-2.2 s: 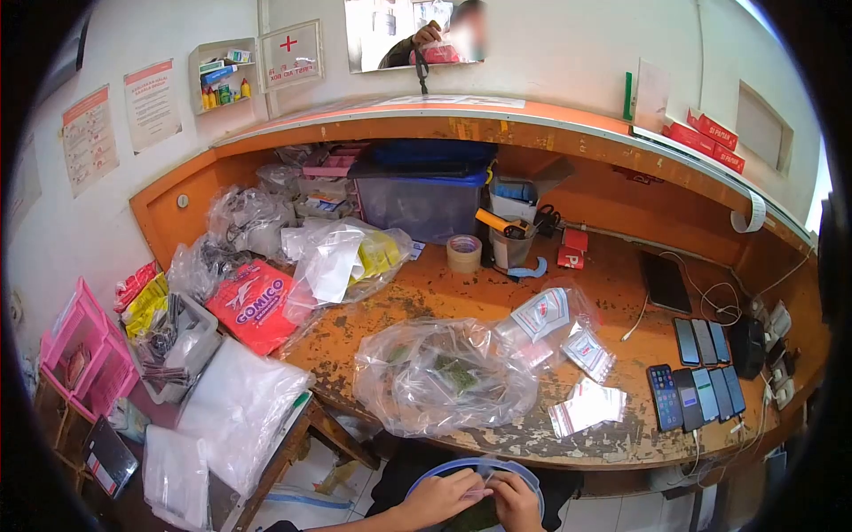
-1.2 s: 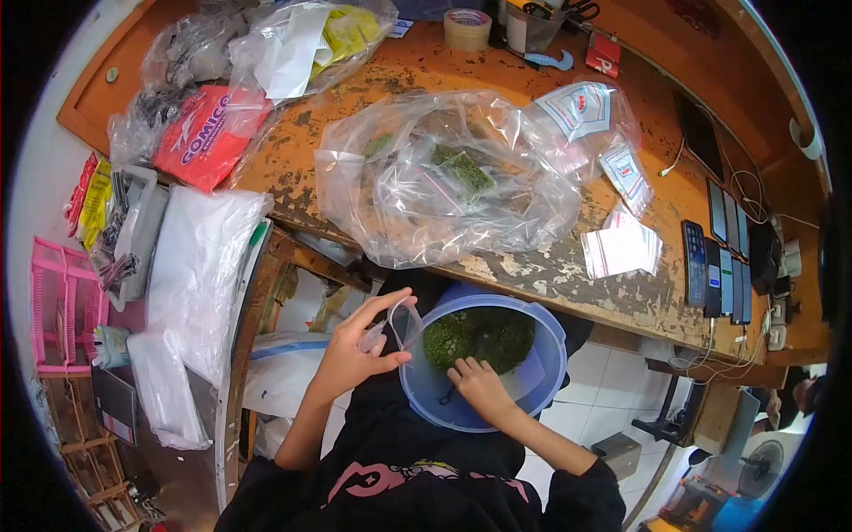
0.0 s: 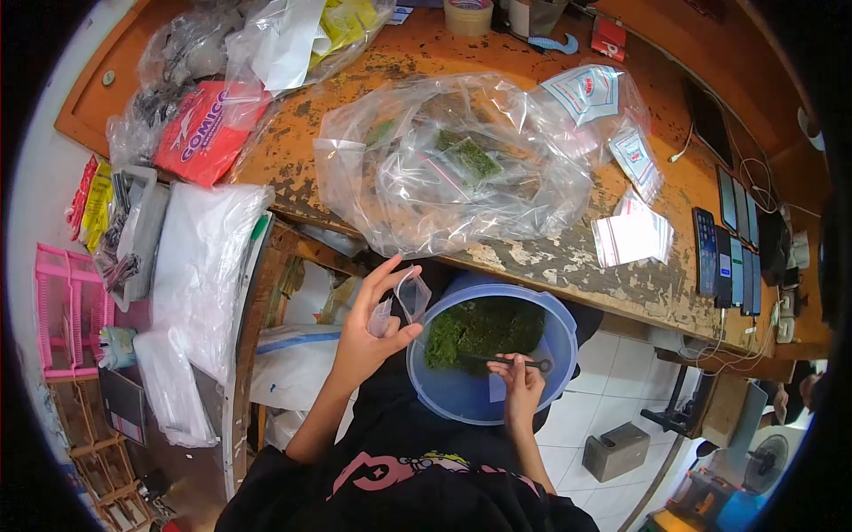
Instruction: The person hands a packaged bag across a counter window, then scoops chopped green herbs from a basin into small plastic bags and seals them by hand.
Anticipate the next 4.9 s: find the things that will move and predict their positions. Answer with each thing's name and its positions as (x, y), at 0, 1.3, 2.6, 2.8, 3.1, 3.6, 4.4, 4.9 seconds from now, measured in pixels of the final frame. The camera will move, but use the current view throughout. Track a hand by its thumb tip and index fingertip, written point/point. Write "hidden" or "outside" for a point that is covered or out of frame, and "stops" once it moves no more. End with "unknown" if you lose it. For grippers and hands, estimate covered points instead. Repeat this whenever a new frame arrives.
small clear zip bag: (413, 297) (509, 351) (516, 357) (515, 355) (512, 344) (510, 351) (517, 345) (519, 351)
black long-handled spoon: (503, 362) (622, 391) (569, 393) (568, 392) (601, 390) (541, 391) (478, 388) (478, 388)
small bunch of empty zip bags: (381, 317) (477, 355) (492, 360) (490, 358) (477, 349) (470, 354) (466, 345) (461, 345)
left hand: (420, 330)/(395, 259) (500, 379)/(504, 307) (520, 385)/(507, 312) (518, 383)/(507, 310) (508, 371)/(496, 307) (497, 372)/(494, 304) (498, 344)/(479, 310) (491, 344)/(472, 311)
right hand: (520, 356)/(504, 357) (680, 396)/(658, 394) (560, 401)/(568, 388) (566, 399)/(569, 392) (602, 396)/(604, 391) (514, 395)/(523, 345) (524, 371)/(558, 326) (517, 373)/(544, 331)

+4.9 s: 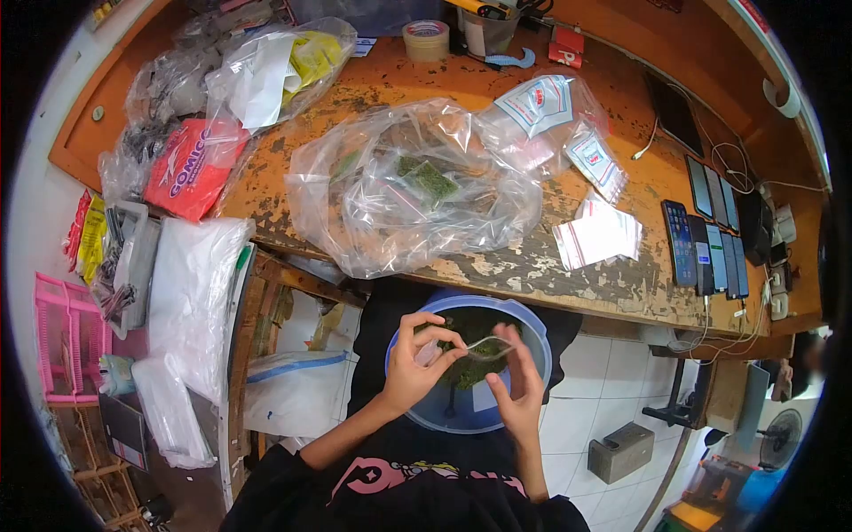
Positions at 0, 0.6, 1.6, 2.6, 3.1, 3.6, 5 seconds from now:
small clear zip bag: (487, 356) (491, 368) (488, 381) (425, 186) stops
small clear zip bag: hidden hidden hidden hidden (486, 354) (499, 350) (475, 368)
small bunch of empty zip bags: (429, 354) (435, 360) (448, 377) (422, 363) (476, 355) (448, 358) hidden
left hand: (459, 351)/(436, 321) (471, 365)/(447, 329) (472, 389)/(467, 347) (442, 356)/(452, 361) (497, 360)/(505, 347) (474, 361)/(467, 355) (469, 395)/(483, 346)
right hand: (485, 377)/(508, 336) (501, 371)/(507, 366) (486, 385)/(490, 380) (478, 325)/(484, 306) (493, 365)/(494, 364) (527, 359)/(529, 350) (486, 380)/(488, 358)

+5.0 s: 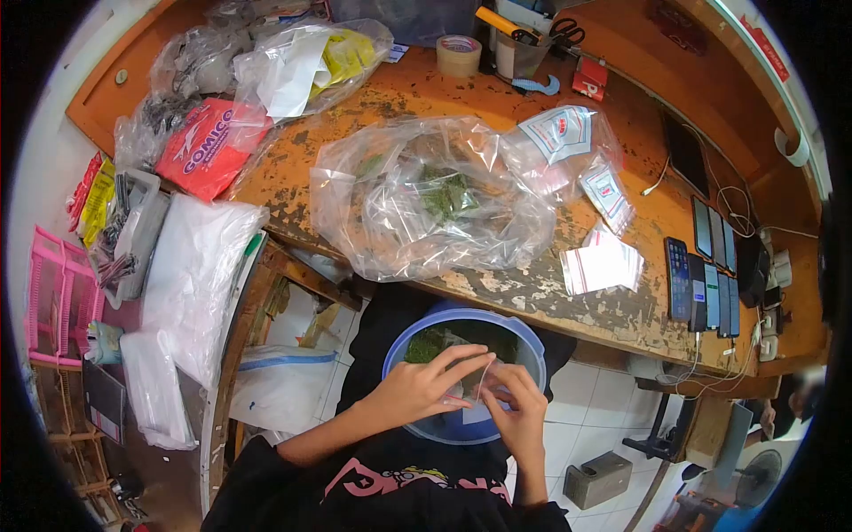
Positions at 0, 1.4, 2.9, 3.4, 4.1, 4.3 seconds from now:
small clear zip bag: (477, 379) (397, 342) (479, 367) (486, 367) (481, 366) (472, 360)
black long-handled spoon: hidden (435, 368) (575, 397) (516, 403) (537, 395) (560, 396)
small bunch of empty zip bags: hidden (369, 351) (448, 373) (454, 370) (447, 368) (439, 364)
left hand: (467, 405)/(488, 358) (403, 369)/(398, 310) (474, 394)/(475, 327) (485, 392)/(484, 332) (480, 389)/(480, 341) (471, 383)/(474, 344)
right hand: (484, 391)/(489, 370) (442, 364)/(435, 359) (629, 400)/(605, 403) (519, 418)/(515, 411) (579, 401)/(556, 390) (614, 406)/(585, 397)

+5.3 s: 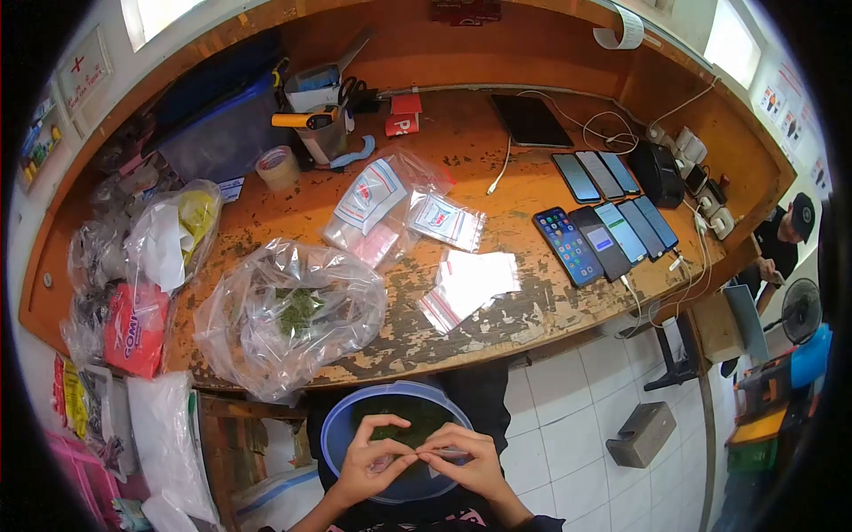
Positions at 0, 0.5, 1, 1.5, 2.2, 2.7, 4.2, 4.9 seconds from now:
small clear zip bag: (423, 459) (417, 456) (411, 467) (383, 439) (281, 289) stops
small clear zip bag: hidden hidden hidden hidden (366, 449) (377, 437) (359, 433) (332, 450)
small bunch of empty zip bags: (383, 463) (373, 461) (352, 474) (331, 465) (347, 458) hidden hidden hidden
left hand: (415, 461)/(411, 454) (405, 462)/(398, 452) (380, 478)/(375, 468) (351, 465)/(346, 446) (364, 454)/(374, 439) (358, 447)/(364, 448) (382, 465)/(369, 458) (350, 471)/(325, 430)
right hand: (424, 458)/(422, 445) (416, 461)/(416, 451) (406, 472)/(405, 467) (378, 454)/(370, 436) (387, 462)/(391, 460) (406, 451)/(408, 448) (389, 455)/(379, 445) (373, 458)/(372, 446)

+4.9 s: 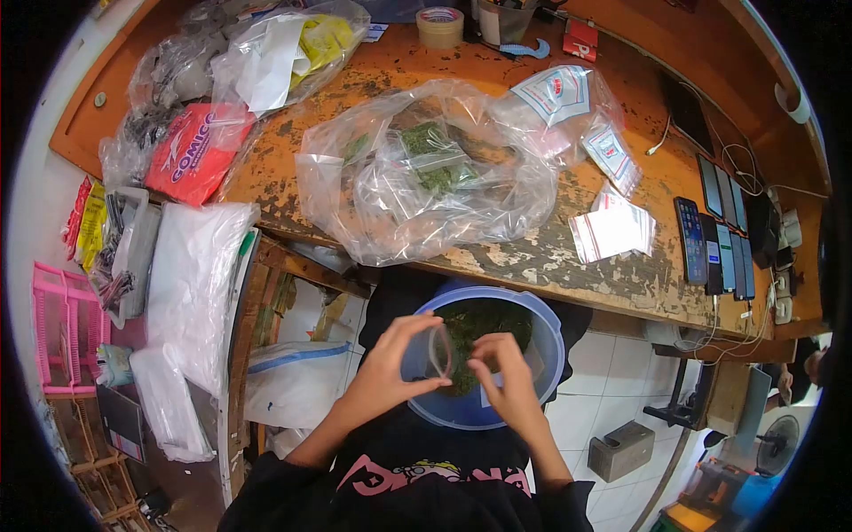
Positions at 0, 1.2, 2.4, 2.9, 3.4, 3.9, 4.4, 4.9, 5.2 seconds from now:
small clear zip bag: (437, 351) (405, 344) (405, 325) (421, 324) (458, 338) (495, 358) (493, 350) stops
black long-handled spoon: hidden (491, 378) (485, 362) (483, 365) (575, 383) (566, 378) (538, 384) (550, 385) (549, 387)
left hand: (445, 382)/(439, 325) (411, 367)/(390, 308) (419, 360)/(378, 286) (428, 359)/(391, 283) (454, 371)/(434, 298) (484, 384)/(486, 321) (490, 376)/(482, 312) (488, 376)/(483, 321) (488, 377)/(484, 325)
right hand: (468, 372)/(474, 358) (485, 402)/(483, 395) (504, 355)/(489, 360) (505, 357)/(488, 361) (627, 384)/(603, 389) (602, 369)/(582, 373) (537, 394)/(534, 388) (563, 387)/(554, 384) (561, 388)/(552, 386)

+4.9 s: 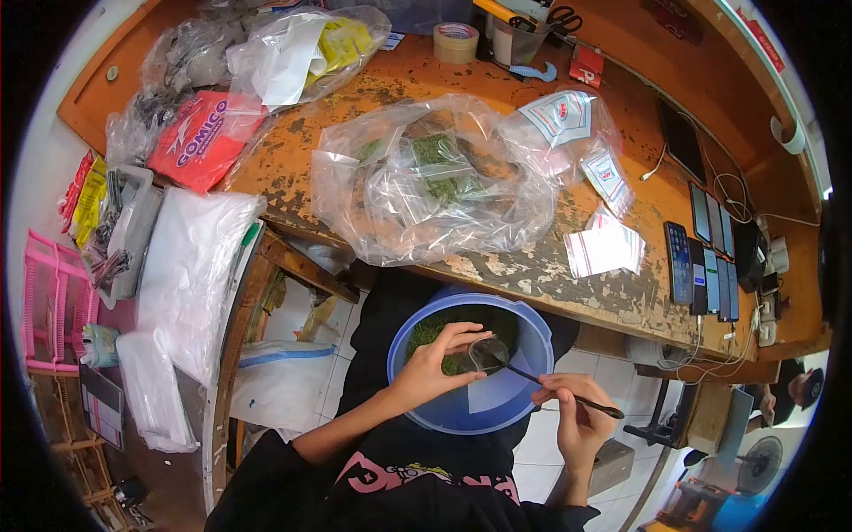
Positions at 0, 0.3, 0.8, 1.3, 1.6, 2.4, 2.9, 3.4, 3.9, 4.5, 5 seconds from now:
small clear zip bag: (486, 356) (487, 358) (455, 345) (487, 357) (476, 367) (497, 386) (483, 375) (447, 158) stops
black long-handled spoon: (546, 384) (545, 386) (554, 376) hidden hidden hidden hidden hidden (448, 388) (448, 388) hidden
blue plastic basin of chopped herbs: (470, 362) (470, 362) (470, 362) (470, 362) (470, 362) (470, 362) (470, 362) (470, 362) (470, 362) (469, 361) (489, 321)
left hand: (483, 378)/(481, 325) (482, 379)/(481, 329) (452, 348)/(460, 319) (476, 348)/(483, 338) (486, 363)/(485, 354) (548, 403)/(530, 389) (536, 402)/(546, 372) (416, 177)/(412, 159) (361, 293)/(361, 274) (481, 255)/(487, 249) (486, 235)/(491, 227)
right hand: (557, 387)/(548, 385) (555, 389)/(546, 387) (562, 385)/(557, 376) (483, 379)/(487, 364) (500, 389)/(506, 370) (542, 402)/(546, 393) (572, 404)/(573, 394) (553, 402)/(557, 378) (536, 388)/(546, 372) (524, 380)/(530, 370) (539, 335)/(541, 334)

